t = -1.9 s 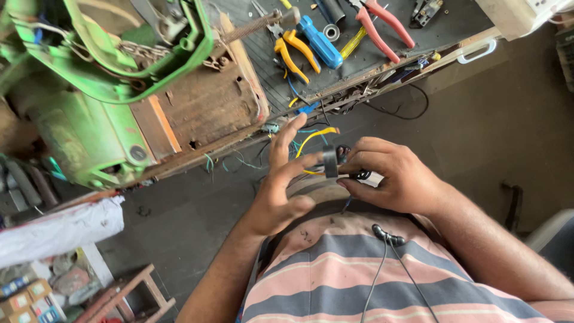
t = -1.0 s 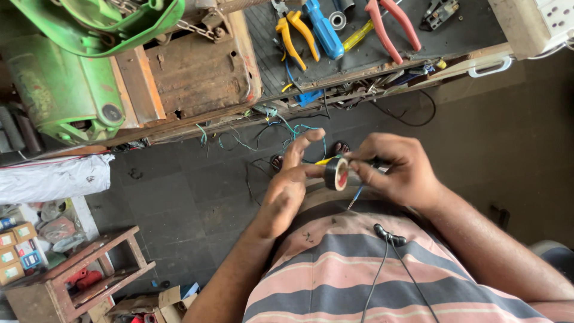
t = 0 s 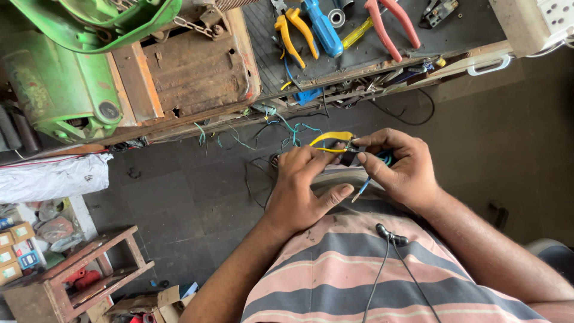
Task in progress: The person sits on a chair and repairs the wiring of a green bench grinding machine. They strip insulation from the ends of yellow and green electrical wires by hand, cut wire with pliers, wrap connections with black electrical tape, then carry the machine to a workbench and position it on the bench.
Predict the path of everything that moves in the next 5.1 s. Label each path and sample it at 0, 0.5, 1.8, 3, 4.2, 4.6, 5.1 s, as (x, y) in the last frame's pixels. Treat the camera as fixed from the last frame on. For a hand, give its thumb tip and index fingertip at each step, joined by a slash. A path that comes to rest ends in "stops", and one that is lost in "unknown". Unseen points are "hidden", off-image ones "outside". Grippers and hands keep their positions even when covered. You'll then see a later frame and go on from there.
black electrical tape roll: (349, 154) (351, 153) (342, 170) (349, 155) (354, 160) (343, 180) (303, 157)
teal cord with yellow lead: (355, 151) (364, 164) (355, 163) (361, 163) (362, 163) (354, 165) (323, 169)
left hand: (349, 195)/(336, 157) (352, 200)/(340, 158) (349, 185)/(335, 172) (336, 175)/(336, 167) (352, 175)/(352, 149) (333, 171)/(342, 161) (312, 175)/(296, 132)
right hand: (363, 157)/(359, 145) (365, 172)/(374, 168) (356, 169)/(358, 156) (358, 170)/(359, 160) (371, 165)/(374, 156) (364, 166)/(361, 160) (331, 175)/(325, 168)

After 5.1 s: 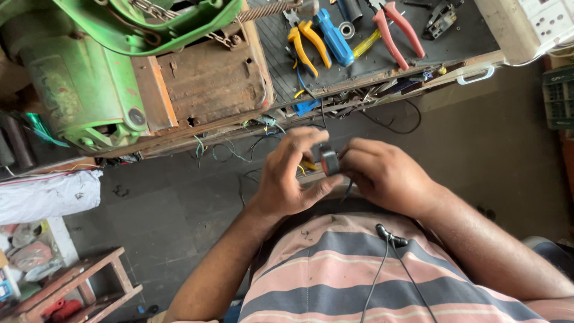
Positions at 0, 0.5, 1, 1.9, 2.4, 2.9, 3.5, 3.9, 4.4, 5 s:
black electrical tape roll: (328, 160) (341, 176) (335, 183) (363, 180) (350, 175) (355, 190) (334, 187) (338, 182) (345, 186) (351, 202)
teal cord with yellow lead: (343, 172) (350, 163) (365, 181) (377, 168) (376, 184) (371, 178) (366, 182) (364, 181) (366, 187) (367, 185)
left hand: (338, 178)/(321, 135) (347, 200)/(337, 159) (361, 199)/(345, 168) (380, 196)/(363, 154) (387, 187)/(364, 161) (378, 217)/(366, 161) (367, 205)/(351, 175) (371, 188)/(355, 171) (374, 207)/(346, 162) (377, 236)/(359, 183)
right hand: (351, 178)/(346, 171) (364, 163)/(360, 157) (375, 186)/(367, 173) (386, 172)/(381, 162) (383, 185)/(377, 178) (382, 178)/(375, 170) (380, 192)/(370, 180) (374, 197)/(370, 185) (377, 197)/(370, 185) (373, 191)/(370, 180)

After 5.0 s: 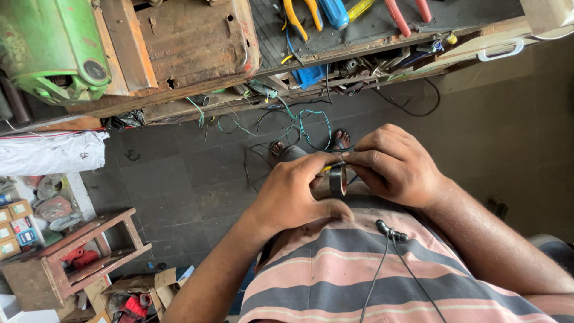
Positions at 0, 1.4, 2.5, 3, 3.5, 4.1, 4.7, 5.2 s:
black electrical tape roll: (337, 180) (343, 144) hidden hidden (199, 47) stops
teal cord with yellow lead: (344, 161) (350, 135) (332, 123) (319, 132) (321, 168) (303, 159) (342, 129) (403, 148)
left hand: (348, 215)/(337, 159) (341, 136)/(327, 133) (322, 143)/(322, 154) (235, 47)/(214, 18) (242, 157)/(246, 151) (281, 173)/(289, 154) (313, 121)/(326, 123) (382, 121)/(383, 138)
right hand: (352, 169)/(347, 156) (354, 141)/(359, 135) (337, 116)/(336, 112) (317, 128)/(309, 131) (326, 177)/(331, 167) (318, 163)/(316, 157) (385, 127)/(366, 128) outside

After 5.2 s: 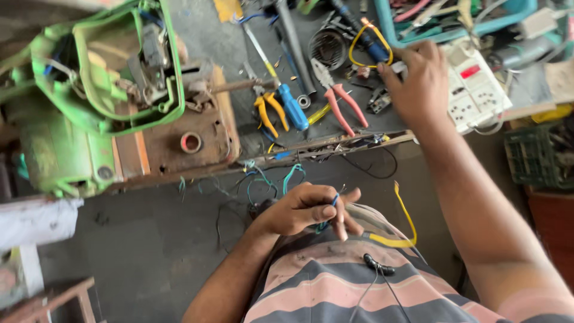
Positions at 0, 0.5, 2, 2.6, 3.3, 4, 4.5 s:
teal cord with yellow lead: (350, 231) (342, 250) (232, 313) outside (267, 279) (309, 285) (311, 279)
short yellow wire: (370, 49) (388, 58) (282, 310) (297, 298) (338, 240) (308, 218) (327, 206)
left hand: (332, 211)/(335, 222) (332, 257)/(342, 254) (235, 318)/(238, 310) (251, 316)/(255, 304) (288, 279)/(283, 271) (299, 281)/(294, 279) (295, 269)/(292, 258)
right hand: (380, 65)/(394, 50) (410, 89)/(414, 81) outside (265, 298)/(260, 307) (302, 286)/(302, 272) (337, 257)/(332, 251) (330, 271)/(330, 265)

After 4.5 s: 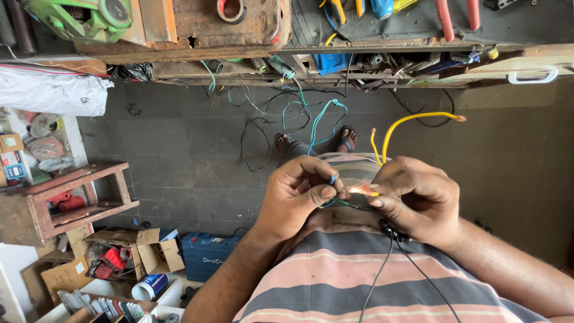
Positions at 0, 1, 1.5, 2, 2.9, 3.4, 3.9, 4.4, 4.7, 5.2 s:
teal cord with yellow lead: (350, 205) (334, 220) (351, 219) (353, 197) (336, 214) (345, 229) (362, 210) (371, 203) (374, 208) (346, 192)
short yellow wire: (393, 126) (434, 159) (446, 159) (440, 166) (385, 200) (409, 225) (407, 246) (409, 228) (410, 232) (383, 202)
left hand: (333, 190)/(332, 177) (333, 221)/(331, 215) (340, 222)/(342, 213) (343, 191)/(349, 179) (342, 184)/(345, 174) (362, 201)/(357, 193) (400, 233)/(371, 202) (388, 213)/(391, 197) (388, 221)/(390, 206) (356, 181)/(350, 174)
right hand: (374, 201)/(377, 194) (355, 247)/(350, 236) (361, 234)/(365, 226) (366, 191)/(378, 191) (364, 175)/(355, 175) (386, 188)/(375, 188) (406, 205)/(392, 196) (425, 191)/(407, 187) (412, 182)/(408, 197) (388, 166)/(379, 159)

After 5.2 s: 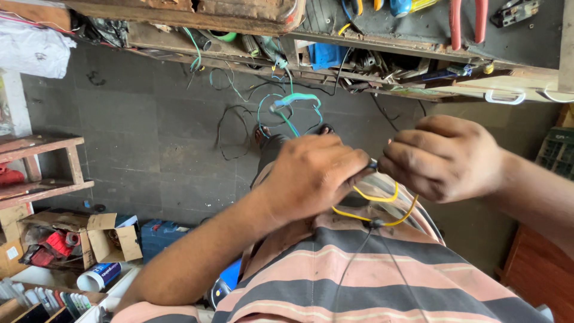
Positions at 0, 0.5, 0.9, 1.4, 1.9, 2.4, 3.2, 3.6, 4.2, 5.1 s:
teal cord with yellow lead: (350, 187) (310, 155) (294, 135) (264, 145) (294, 136) (353, 139) (383, 157) (380, 161) (377, 164) (371, 160)
short yellow wire: (386, 199) (328, 165) (302, 165) (278, 165) (300, 152) (366, 160) (391, 174) (395, 182) (391, 186) (386, 186)
left hand: (360, 176)/(356, 168) (318, 137)/(324, 130) (286, 140)/(292, 133) (269, 140)/(279, 134) (294, 140)/(306, 131) (345, 143)/(360, 130) (372, 157)/(380, 149) (370, 163)/(381, 153) (365, 170)/(379, 157) (361, 166)/(371, 151)
right hand: (393, 163)/(385, 155) (348, 166)/(349, 124) (316, 142)/(321, 139) (295, 152)/(299, 139) (321, 159)/(320, 144) (363, 153)/(371, 137) (389, 172)/(392, 159) (408, 171)/(406, 154) (404, 172)/(417, 145) (391, 163)/(390, 151)

